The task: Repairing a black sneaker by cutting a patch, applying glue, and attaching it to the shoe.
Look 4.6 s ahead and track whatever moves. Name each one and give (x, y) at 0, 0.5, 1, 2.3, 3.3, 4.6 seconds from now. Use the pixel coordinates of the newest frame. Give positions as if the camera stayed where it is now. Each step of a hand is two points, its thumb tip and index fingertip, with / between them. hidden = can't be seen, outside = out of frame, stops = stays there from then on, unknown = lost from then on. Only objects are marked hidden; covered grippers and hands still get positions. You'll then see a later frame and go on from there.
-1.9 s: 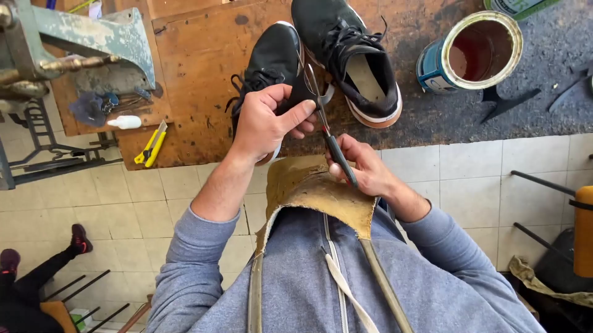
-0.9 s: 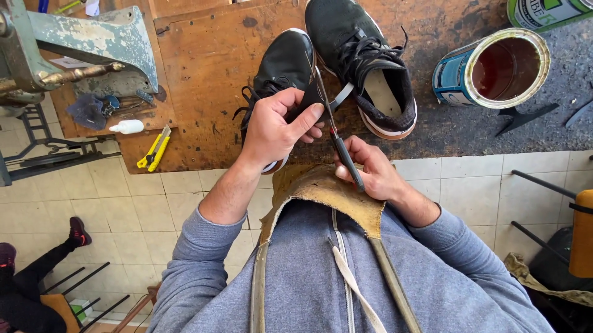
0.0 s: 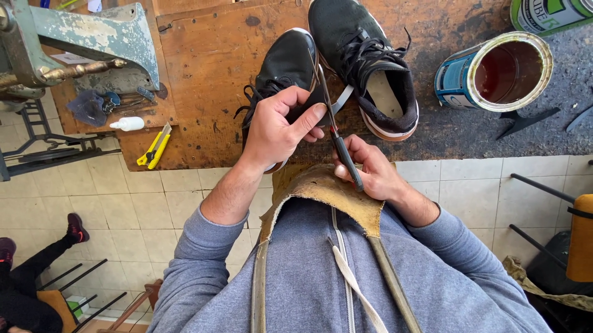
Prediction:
small black patch: (313, 98) (319, 94) (314, 99) (299, 95) (294, 96) (305, 87)
black fabric offcut with thin strip: (343, 98) (345, 98) (344, 100) (336, 96) (330, 104) (328, 93)
left hand: (324, 107)/(322, 111) (327, 104)/(324, 107) (325, 107)/(323, 109) (314, 107)/(310, 109) (309, 110)/(306, 115) (311, 104)/(307, 98)

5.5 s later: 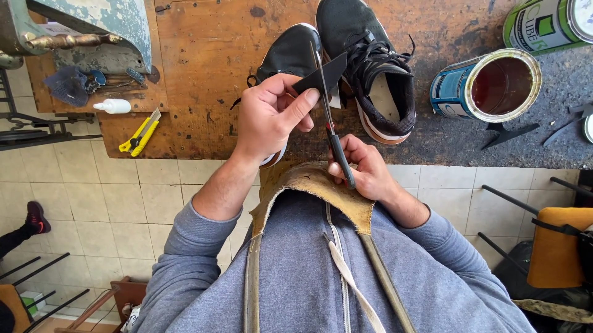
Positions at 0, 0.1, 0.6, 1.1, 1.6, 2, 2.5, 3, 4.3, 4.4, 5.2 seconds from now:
scissors with black and red handles: (331, 128) (332, 128) (330, 129) (330, 126) (329, 127) (328, 127) (324, 127) (347, 130) (329, 136) stops
small black patch: (314, 80) (316, 87) (312, 88) (314, 92) (314, 93) (312, 97) (307, 99) (277, 108) (251, 155) (252, 156) (287, 132)
black sneaker with white sole: (283, 71) (283, 71) (283, 71) (283, 71) (283, 71) (283, 71) (283, 71) (283, 71) (283, 71) (283, 71) (280, 96)
black fabric offcut with thin strip: (336, 74) (340, 79) (334, 81) (335, 85) (331, 85) (331, 93) (321, 92) (326, 92) stops
left hand: (316, 93)/(314, 92) (318, 99)/(316, 96) (317, 101)/(313, 98) (316, 98)/(315, 99) (314, 99)/(313, 99) (319, 99)/(315, 107) (315, 99)/(312, 108) (266, 90)/(267, 90) (249, 157)/(249, 151) (248, 155)/(248, 152) (239, 126)/(247, 99)
right hand: (327, 169)/(330, 160) (327, 168)/(330, 158) (331, 171)/(333, 162) (330, 167)/(332, 159) (331, 169)/(333, 163) (330, 170)/(331, 161) (327, 165)/(332, 161) (347, 168)/(353, 163) (276, 166)/(275, 142) (255, 160)/(249, 142) (286, 138)/(291, 125)

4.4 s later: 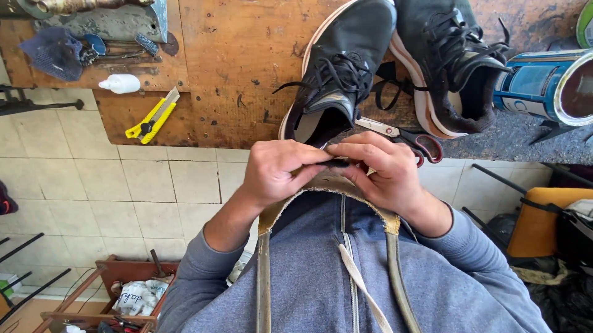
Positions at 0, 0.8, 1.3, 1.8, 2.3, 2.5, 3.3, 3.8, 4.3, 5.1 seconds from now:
small black patch: (332, 163) (364, 133) (366, 77) (373, 85) (373, 88) (370, 88) (404, 38) (340, 125) (333, 114) (328, 111)
black sneaker with white sole: (337, 74) (336, 82) (285, 102) (273, 104) (276, 113) (276, 114) (299, 77) (301, 82) stops
left hand: (326, 162)/(329, 159) (286, 117)/(297, 85) (235, 99)/(259, 94) (258, 135)/(271, 128) (252, 108)/(273, 103) (256, 110)/(279, 114) (260, 108)/(269, 126) (264, 89)/(298, 84) (296, 97)/(287, 81) (293, 92)/(285, 77)
right hand: (332, 167)/(329, 146) (363, 140)/(369, 125) (358, 98)/(378, 76) (351, 113)/(383, 86) (355, 120)/(386, 87) (356, 120)/(384, 86) (401, 52)/(418, 32) (337, 126)/(345, 125) (333, 112)/(334, 114) (328, 109)/(327, 107)

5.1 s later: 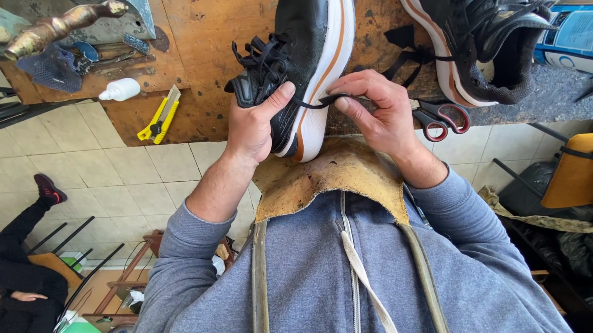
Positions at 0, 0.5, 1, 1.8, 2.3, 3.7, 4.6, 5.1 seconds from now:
small black patch: (334, 99) (335, 107) (341, 107) (309, 83) (332, 117) (535, 163) (540, 154) (506, 154)
black sneaker with white sole: (301, 72) (305, 73) (302, 76) (301, 72) (267, 51) (371, 89) stops
left hand: (293, 81)/(282, 65) (295, 81)/(284, 76) (293, 86)/(282, 83) (285, 80)/(284, 82) (252, 79)/(252, 83) (541, 162)/(535, 148) (544, 162)/(546, 144) (509, 160)/(514, 147)
right hand: (333, 97)/(332, 94) (327, 89)/(344, 112) (323, 107)/(352, 110) (310, 89)/(322, 77) (342, 117)/(345, 107) outside outside outside

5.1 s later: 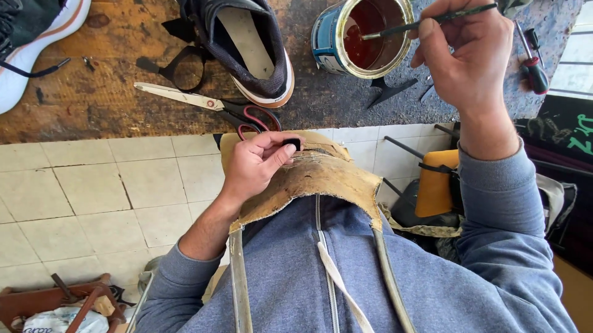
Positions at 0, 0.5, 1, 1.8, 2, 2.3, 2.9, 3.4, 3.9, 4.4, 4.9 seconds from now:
small black patch: (292, 144) (285, 141) (285, 144) (301, 123) (311, 122) (324, 128) stops
thin glue brush: (429, 21) (408, 19) (413, 19) (588, 85) (436, 164) (397, 147) (393, 147) (407, 138) (395, 139) (392, 142) (401, 136)
left hand: (293, 149)/(299, 137) (290, 147)/(293, 133) (282, 149)/(283, 136) (300, 133)/(290, 98) (310, 135)/(299, 95) (325, 138)/(313, 101) (315, 139)/(310, 104) (315, 137)/(311, 103) (311, 136)/(308, 103) (311, 135)/(308, 104) (316, 136)/(312, 104)
right hand: (424, 15)/(426, 19) (413, 7)/(408, 17) outside/(423, 14) (578, 98)/outside (454, 162)/(443, 168) (405, 157)/(400, 147) (398, 157)/(394, 147) (415, 151)/(410, 138) (395, 144)/(395, 138) (395, 147)/(397, 140) (410, 145)/(407, 135)

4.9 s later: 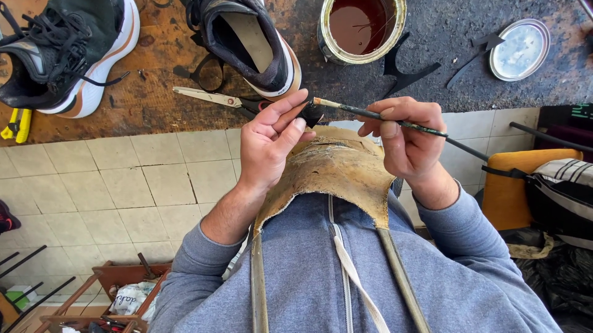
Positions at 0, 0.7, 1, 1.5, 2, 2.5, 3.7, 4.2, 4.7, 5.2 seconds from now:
small black patch: (310, 113) (307, 109) (306, 106) (282, 114) (272, 114) (289, 107) (306, 103) (305, 102) (303, 97) (299, 97)
thin glue brush: (380, 117) (383, 122) (387, 121) (406, 16) (393, 12) outside (359, 131) (350, 137) (345, 137) (363, 137)
left hand: (302, 121)/(299, 91) (297, 118)/(296, 88) (296, 114)/(293, 84) (273, 126)/(267, 102) (262, 127)/(257, 103) (279, 120)/(276, 95) (292, 119)/(290, 92) (288, 117)/(287, 92) (288, 114)/(284, 89) (285, 113)/(282, 88)
right hand: (388, 124)/(387, 115) (385, 124)/(386, 123) (384, 119)/(386, 120) (400, 4)/(411, 11) (387, 2)/(396, 8) outside (365, 143)/(365, 135) (351, 142)/(352, 139) (350, 144)/(349, 141) (363, 150)/(364, 141)

